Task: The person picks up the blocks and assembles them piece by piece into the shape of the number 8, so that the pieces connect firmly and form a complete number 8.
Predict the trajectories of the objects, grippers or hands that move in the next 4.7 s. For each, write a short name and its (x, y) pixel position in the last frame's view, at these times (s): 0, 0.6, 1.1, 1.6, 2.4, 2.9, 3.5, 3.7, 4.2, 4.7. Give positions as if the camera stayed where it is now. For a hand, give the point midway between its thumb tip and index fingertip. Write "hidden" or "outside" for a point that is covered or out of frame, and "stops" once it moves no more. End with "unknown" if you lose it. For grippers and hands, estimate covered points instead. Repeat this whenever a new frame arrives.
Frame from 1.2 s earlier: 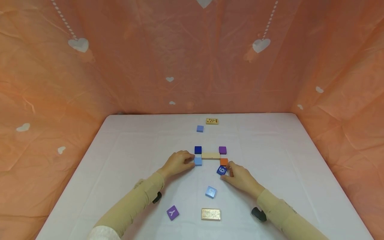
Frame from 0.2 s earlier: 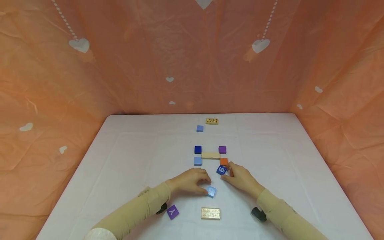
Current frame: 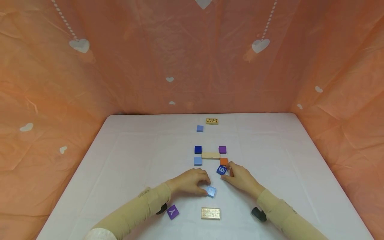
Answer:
light blue square tile with white character: (211, 191) (208, 183) (204, 175) (202, 171) stops
left hand: (206, 190) (204, 184) (199, 177) (197, 174) stops

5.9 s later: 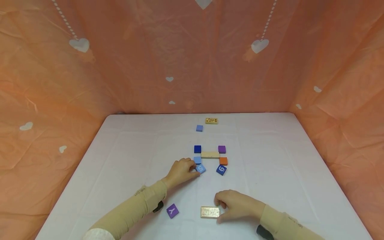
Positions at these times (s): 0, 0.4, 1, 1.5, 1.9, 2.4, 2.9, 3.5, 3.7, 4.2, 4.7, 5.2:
wooden domino with printed picture: (210, 212) (210, 208) (211, 189) (210, 181) (210, 180) (210, 179) stops
right hand: (214, 214) (215, 209) (213, 191) (214, 184) (211, 181) (211, 180) stops

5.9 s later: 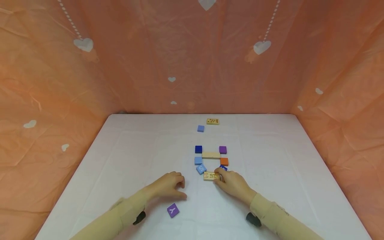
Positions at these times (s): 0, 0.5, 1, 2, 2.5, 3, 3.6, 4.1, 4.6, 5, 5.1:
purple square tile with letter Y: (173, 210) (174, 209) (174, 205) (176, 166) (180, 153) (186, 146) (190, 142) (196, 142) stops
left hand: (182, 193) (171, 211) (170, 208) (173, 168) (178, 154) (183, 145) (187, 142) (194, 140) stops
right hand: (212, 178) (212, 177) (213, 175) (215, 167) (216, 163) (217, 161) (220, 156) (223, 150) stops

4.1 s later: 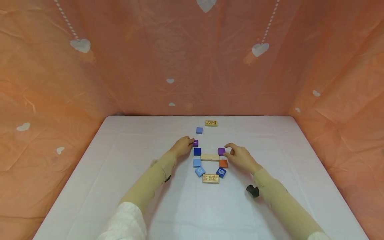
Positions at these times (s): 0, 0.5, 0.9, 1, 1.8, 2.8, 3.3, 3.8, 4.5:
right hand: (222, 151) (221, 152) (222, 151) (222, 151) (221, 152) (222, 152) (221, 144) (210, 132) (199, 131)

